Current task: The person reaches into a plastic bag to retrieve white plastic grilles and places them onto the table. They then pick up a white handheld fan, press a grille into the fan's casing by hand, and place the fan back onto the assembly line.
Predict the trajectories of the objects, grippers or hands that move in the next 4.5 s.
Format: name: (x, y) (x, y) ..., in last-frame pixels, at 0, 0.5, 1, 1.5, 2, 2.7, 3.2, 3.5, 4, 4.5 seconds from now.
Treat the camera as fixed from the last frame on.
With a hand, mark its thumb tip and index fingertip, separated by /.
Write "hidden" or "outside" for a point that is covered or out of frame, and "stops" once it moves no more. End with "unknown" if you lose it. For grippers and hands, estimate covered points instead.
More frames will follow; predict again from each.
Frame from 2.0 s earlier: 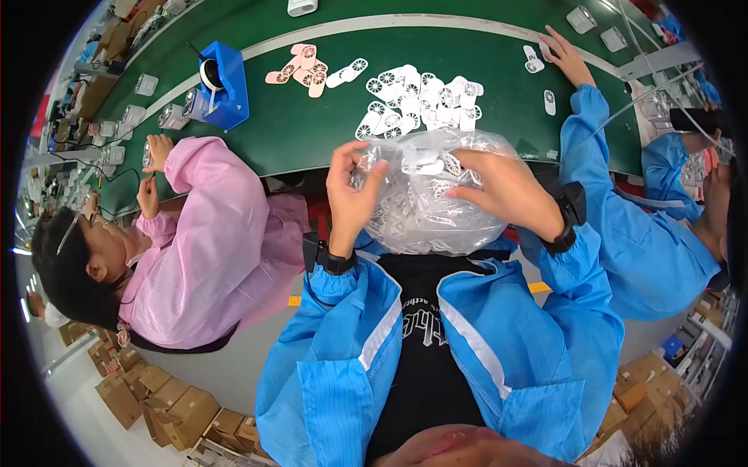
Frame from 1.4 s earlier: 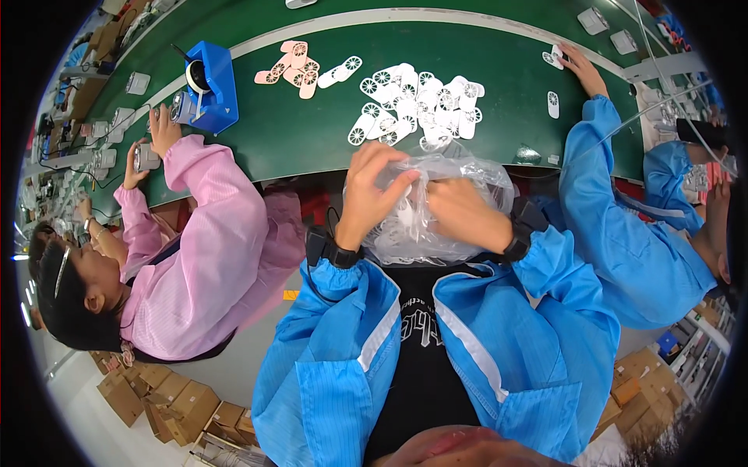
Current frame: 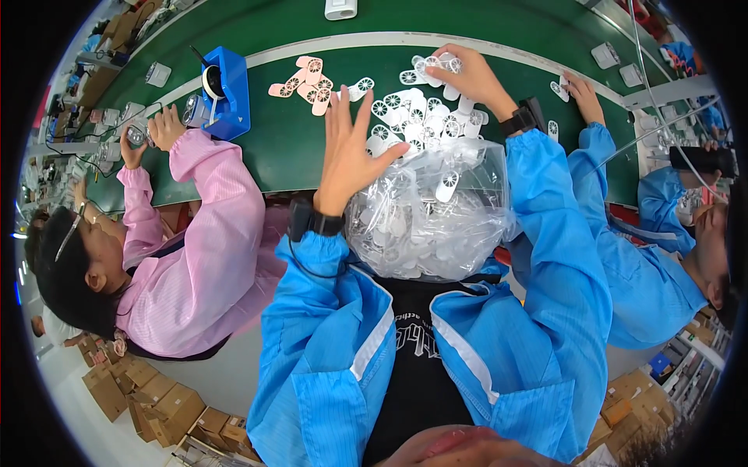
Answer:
clear plastic bag of grilles: (430, 212) (430, 212) (425, 235) (432, 239) (416, 239) (424, 231) (426, 228) (433, 225) (433, 230) (427, 229)
handful of white grilles: hidden hidden hidden hidden hidden (443, 228) (500, 175) (481, 77) (450, 87) hidden
left hand: (402, 138)/(370, 95) (427, 126)/(409, 89) (388, 219)/(384, 200) (422, 237)/(421, 235) (339, 220)/(338, 204) (365, 204)/(369, 201) stops
right hand: (428, 71)/(434, 60) (466, 157)/(457, 141) (405, 245)/(391, 223) (390, 257)/(378, 243) (368, 248)/(355, 234) (460, 230)/(449, 213) (491, 190)/(485, 175) (489, 101)/(493, 77) (450, 97)/(444, 76) (431, 225)/(410, 215)

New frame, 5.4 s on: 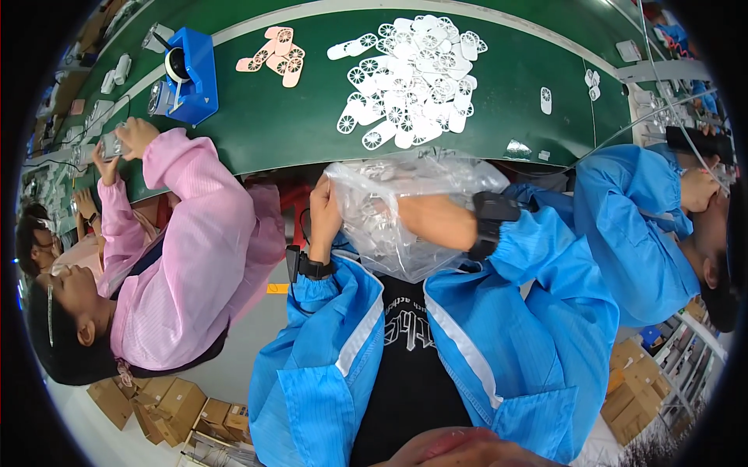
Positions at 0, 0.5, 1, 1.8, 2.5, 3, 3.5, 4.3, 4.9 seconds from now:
clear plastic bag of grilles: (411, 214) (421, 209) (418, 211) (417, 196) stops
handful of white grilles: hidden (422, 204) (469, 185) (436, 19) (427, 35) hidden hidden hidden hidden
pile of white grilles: (415, 82) (415, 82) (415, 82) (415, 82) (424, 67) (435, 49) (426, 45) (427, 32) (427, 32)
white plastic grille: hidden hidden hidden hidden hidden hidden hidden (518, 9) outside
left hand: (338, 182)/(347, 184) (336, 179)/(346, 190) (336, 179)/(346, 186) (363, 105)/(318, 68) (438, 92)/(408, 17) (411, 43)/(397, 13) (362, 31)/(366, 25) outside outside
right hand: (401, 220)/(385, 207) (442, 222)/(422, 204) (471, 199)/(466, 171) (436, 33)/(427, 14) (431, 42)/(435, 9) (421, 118)/(414, 107) (417, 116)/(413, 98) (515, 10)/(514, 10) outside

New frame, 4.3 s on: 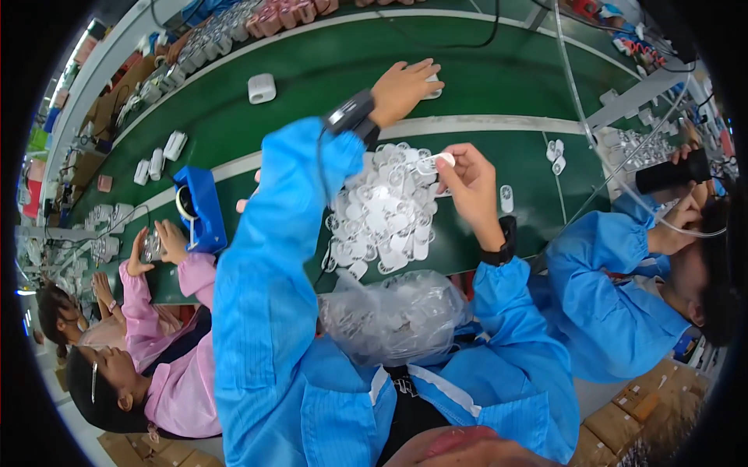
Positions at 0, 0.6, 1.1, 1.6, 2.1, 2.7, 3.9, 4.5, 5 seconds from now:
white handheld fan: (430, 86) (413, 91) (322, 164) (322, 169) (336, 170) (327, 176) (362, 176) stops
white plastic grille: (437, 162) (441, 104) (336, 149) (334, 157) (343, 160) (322, 153) (362, 159) (353, 149) (354, 148)
left hand: (411, 91)/(441, 87) (413, 110)/(421, 80) (350, 184)/(331, 139) (349, 193)/(329, 145) (358, 196)/(335, 155) (338, 185)/(313, 148) (365, 209)/(349, 164) (371, 213)/(341, 155) (373, 218)/(346, 152)
right hand: (434, 166)/(435, 162) (452, 114)/(450, 105) (356, 160)/(342, 146) (352, 169)/(338, 154) (353, 185)/(344, 131) (334, 210)/(326, 148) (388, 228)/(387, 131) (385, 207)/(382, 132) (377, 183)/(373, 131)

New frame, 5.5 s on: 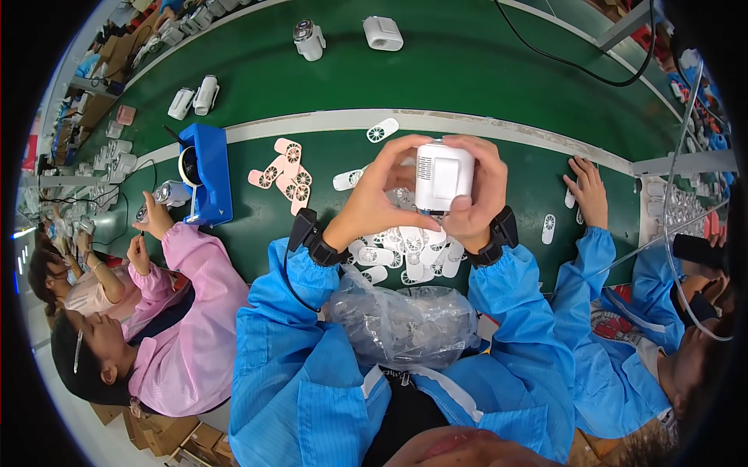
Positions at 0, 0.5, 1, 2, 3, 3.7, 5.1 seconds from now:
white handheld fan: (444, 177) (423, 168) (420, 169) (422, 168) (378, 138) (412, 175) (413, 175)
white plastic grille: (442, 141) (430, 161) (433, 160) (439, 164) (506, 133) hidden (501, 151)
white plastic grille: hidden hidden hidden hidden hidden (479, 142) (429, 163)
left hand: (438, 231)/(429, 145) (426, 193)/(422, 143) (426, 188)/(426, 142) (418, 185)/(426, 146) (392, 145)/(375, 108) (424, 190)/(416, 138) (426, 200)/(424, 143)
right hand: (458, 197)/(466, 137) (440, 169)/(440, 133) (439, 171)/(438, 145) (431, 183)/(438, 147) (494, 141)/(499, 128) (479, 154)/(481, 136) (452, 176)/(442, 154)

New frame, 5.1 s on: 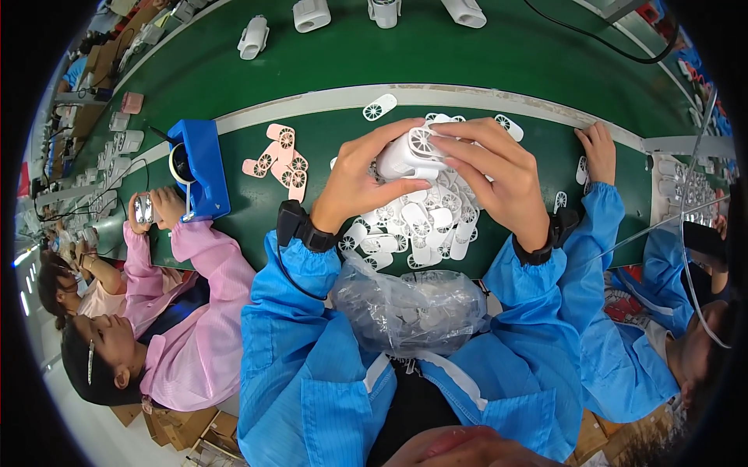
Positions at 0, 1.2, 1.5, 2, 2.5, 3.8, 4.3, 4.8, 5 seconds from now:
white handheld fan: (411, 156) (427, 168) (434, 184) (446, 171) (443, 173) (488, 47) stops
white handheld fan: (464, 9) (464, 9) (464, 9) (464, 9) (464, 9) (507, 20) (444, 82) (368, 128) (378, 134)
white plastic grille: (428, 144) (422, 114) (432, 139) (444, 132) (441, 134) (500, 43) (500, 43) hidden hidden
left hand: (425, 187)/(419, 125) (421, 206)/(401, 108) (423, 211)/(409, 121) (436, 218)/(422, 130) (435, 213)/(419, 124) (401, 171)/(386, 123) (411, 147)/(381, 97) (392, 139)/(366, 95) (399, 148)/(375, 98)
right hand: (452, 161)/(439, 138) (425, 193)/(437, 98) (451, 180)/(453, 123) (483, 205)/(488, 134) (476, 180)/(468, 124) (494, 14)/(524, 23) (442, 100)/(453, 74) (443, 172)/(458, 156) (457, 153)/(462, 144)

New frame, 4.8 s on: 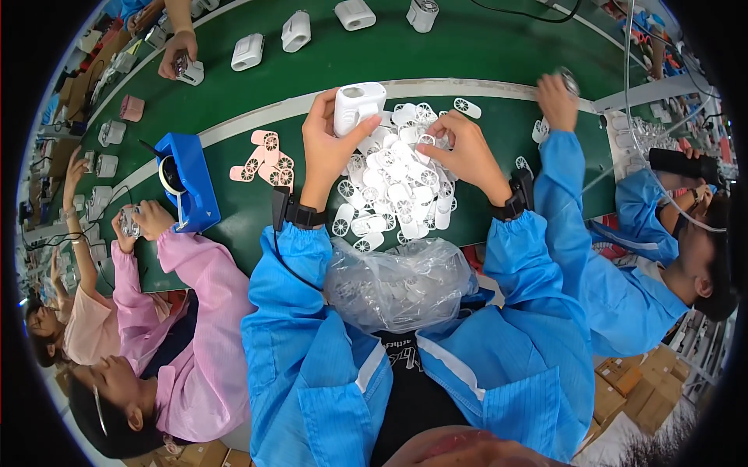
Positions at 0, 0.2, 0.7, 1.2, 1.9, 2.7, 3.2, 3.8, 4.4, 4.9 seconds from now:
white handheld fan: (359, 110) (368, 113) (373, 119) (372, 117) (376, 118) (391, 110) (414, 106) (408, 117) (397, 109) (488, 54)
white plastic grille: (430, 142) (437, 134) (386, 108) (381, 113) (389, 107) (389, 89) (405, 87) (402, 95) (387, 86) hidden
left hand: (378, 121)/(351, 88) (384, 127)/(359, 89) (399, 144)/(379, 97) (394, 137)/(374, 92) (399, 148)/(379, 96) (401, 121)/(368, 79) (408, 153)/(385, 90) (411, 159)/(385, 97) (405, 152)/(378, 91) (403, 133)/(382, 90)
right hand: (423, 148)/(433, 134) (433, 126)/(435, 119) (394, 115)/(387, 92) (399, 129)/(378, 94) (405, 122)/(390, 101) (395, 150)/(397, 79) (403, 129)/(411, 70) (420, 117)/(422, 87) (406, 114)/(412, 85) (473, 51)/(492, 40)

